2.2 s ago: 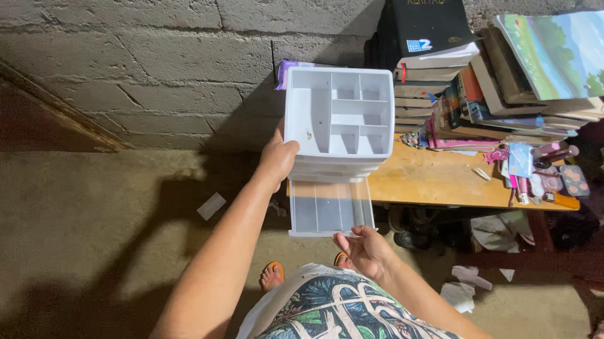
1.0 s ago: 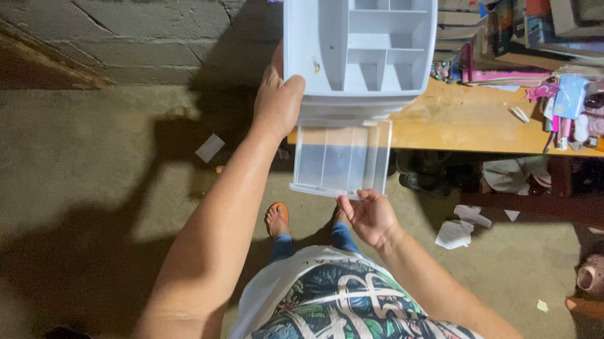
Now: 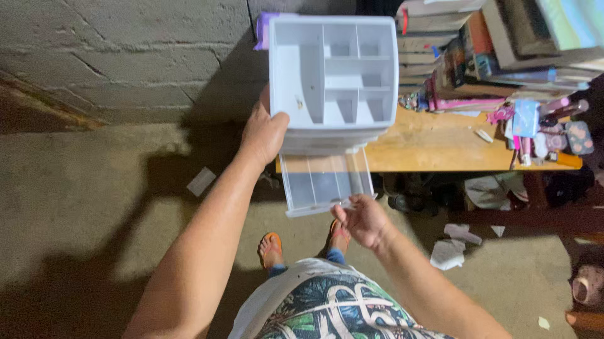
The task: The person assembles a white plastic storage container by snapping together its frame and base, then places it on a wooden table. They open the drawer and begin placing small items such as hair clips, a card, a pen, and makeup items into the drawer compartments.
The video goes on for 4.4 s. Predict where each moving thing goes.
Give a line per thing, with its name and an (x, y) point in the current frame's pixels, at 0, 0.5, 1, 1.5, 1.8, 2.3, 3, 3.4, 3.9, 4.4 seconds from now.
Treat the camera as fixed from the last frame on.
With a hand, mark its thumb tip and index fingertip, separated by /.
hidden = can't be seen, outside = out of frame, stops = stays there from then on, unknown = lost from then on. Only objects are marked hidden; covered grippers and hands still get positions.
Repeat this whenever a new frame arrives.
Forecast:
clear plastic drawer: (327, 181) (326, 171) (324, 157) hidden hidden hidden hidden hidden hidden hidden
clear plastic drawer: hidden hidden hidden hidden hidden (337, 138) (336, 149) (339, 163) (334, 163) (334, 163)
white hair clip: (484, 135) (484, 135) (484, 135) (484, 135) (484, 135) (484, 135) (484, 135) (484, 135) (484, 135) (471, 146)
left hand: (285, 117)/(274, 84) (286, 114)/(278, 99) (290, 116)/(282, 81) (286, 137)/(263, 118) (290, 177)/(275, 156) (284, 136)/(271, 125) (277, 125)/(276, 140) (275, 146)/(282, 159) (350, 182)/(345, 176) (346, 135)/(339, 128)
right hand: (353, 197)/(341, 202) (349, 180)/(330, 189) (357, 162)/(348, 155) (371, 171)/(361, 170) (375, 196)/(367, 191) (395, 203)/(391, 195) (397, 143)/(392, 139) (399, 169)/(397, 172) (464, 201)/(459, 194) (481, 159)/(489, 146)

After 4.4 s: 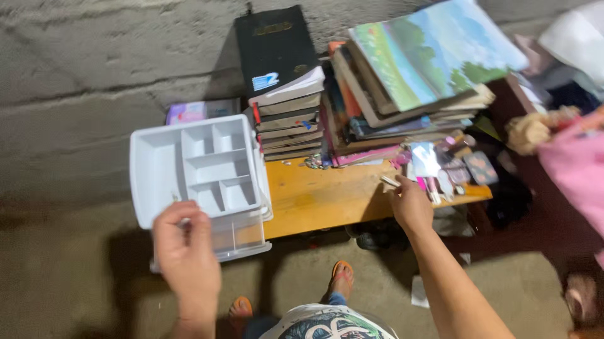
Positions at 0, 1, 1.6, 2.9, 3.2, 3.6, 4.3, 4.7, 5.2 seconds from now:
white hair clip: (390, 181) hidden (195, 228) (225, 218) stops
pink star hair clip: (400, 160) (400, 160) (400, 160) hidden (382, 186) (378, 192) (365, 190) (374, 186) (371, 185)
translucent pink hair clip: hidden hidden hidden hidden hidden (389, 188) (402, 180) (416, 178) hidden
left hand: (203, 218)/(194, 214) (176, 235)/(175, 226) (166, 228)/(160, 219) (331, 204)/(330, 198) (366, 189)/(360, 181) (373, 185)/(374, 183) (366, 185)/(366, 182) (373, 184)/(372, 180) (375, 185)/(373, 182)
right hand: (392, 194)/(398, 181) (263, 242)/(250, 235) (230, 234)/(221, 226) (405, 164)/(414, 160) (386, 181)/(388, 183) (393, 190)/(387, 186) (402, 190)/(409, 188) (411, 187)/(413, 177) (388, 190)/(388, 192)

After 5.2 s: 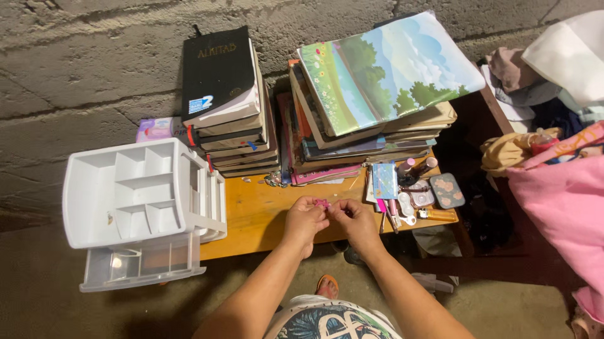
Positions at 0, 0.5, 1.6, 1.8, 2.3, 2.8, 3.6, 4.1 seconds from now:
pink star hair clip: (321, 203) (307, 211) (140, 257) (138, 262) (133, 266) stops
left hand: (322, 205)/(321, 201) (306, 213)/(306, 208) (80, 259)/(82, 254) (79, 261)/(82, 256) (183, 235)/(190, 229) (314, 211)/(317, 207) (310, 215)/(312, 209) (301, 220)/(302, 212)
right hand: (332, 211)/(333, 212) (337, 201)/(340, 187) (125, 265)/(125, 259) (124, 265)/(120, 256) (270, 243)/(269, 231) (393, 214)/(401, 206) (374, 196)/(396, 173) (371, 189)/(379, 185)

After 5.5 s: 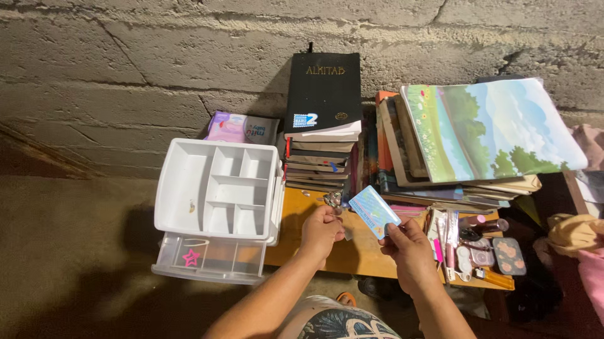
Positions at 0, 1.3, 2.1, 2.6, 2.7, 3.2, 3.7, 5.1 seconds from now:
light blue card: (375, 212) (244, 252) (239, 242) hidden hidden hidden hidden hidden
clear packet of small tubes: (451, 227) (451, 227) (451, 227) (451, 227) (451, 227) (451, 227) (459, 223) (379, 230)
pink pen: (450, 258) (450, 258) (450, 258) (450, 258) (450, 258) hidden hidden (450, 230)
left hand: (341, 219)/(342, 213) (230, 254)/(226, 250) (224, 250)/(225, 239) (229, 253)/(237, 250) (251, 253)/(255, 251) (343, 238)/(344, 233) (332, 234)/(333, 229) (343, 242)/(345, 239)
right hand: (392, 226)/(390, 223) (330, 246)/(326, 243) (344, 246)/(339, 241) (352, 245)/(350, 240) (368, 243)/(366, 239) (455, 242)/(465, 239) (455, 235)/(466, 232) (437, 253)/(450, 251)

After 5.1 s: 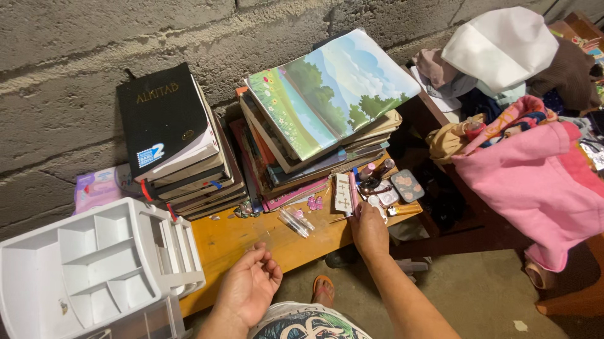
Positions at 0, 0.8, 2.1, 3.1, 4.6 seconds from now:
clear plastic drawer: (142, 324) (142, 324) (131, 329) (138, 296) hidden
clear plastic drawer: hidden hidden hidden (142, 306) outside
pink pen: (354, 191) (349, 196) (265, 279) (223, 306) (155, 317)
left hand: (259, 251)/(262, 246) (324, 228)/(326, 225) outside (85, 324)/(91, 318) outside
right hand: (351, 217)/(360, 210) (348, 222)/(344, 224) (276, 310)/(277, 314) outside (172, 338)/(162, 324)

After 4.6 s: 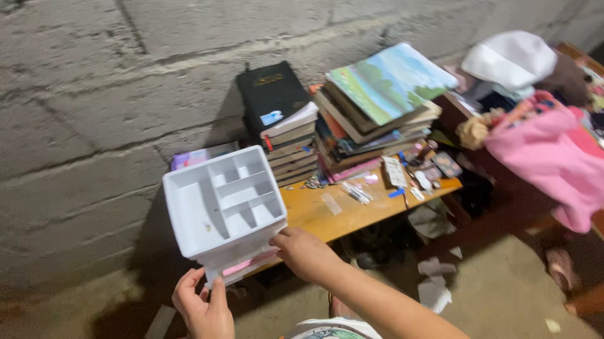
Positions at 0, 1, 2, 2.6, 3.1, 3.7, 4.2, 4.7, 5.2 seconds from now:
thin pink makeup brush: (405, 200) hidden (362, 194) (342, 193) (344, 194) (347, 195) (361, 181) (321, 201) hidden
blue-handled tool: (395, 193) (395, 182) (382, 176) stops
white blister pack: (394, 171) (394, 171) (394, 171) (390, 157) (360, 182) (354, 184) stops
pale blue tube with black tip: hidden hidden hidden hidden hidden (391, 170) (362, 189) (336, 210) (252, 250)
left hand: (220, 278)/(202, 270) (340, 203)/(337, 200) (352, 190)/(354, 191) (335, 198)/(336, 199) (337, 200)/(337, 200) (342, 202)/(340, 201) (362, 191)/(360, 186) (336, 217)/(333, 216) (224, 277)/(222, 274)
right hand: (285, 253)/(276, 242) (398, 190)/(406, 189) (367, 194)/(368, 200) (397, 164)/(401, 153) (383, 175)/(383, 170) (392, 175)/(394, 177) (377, 197)/(372, 195) (348, 220)/(342, 213) (283, 242)/(271, 235)

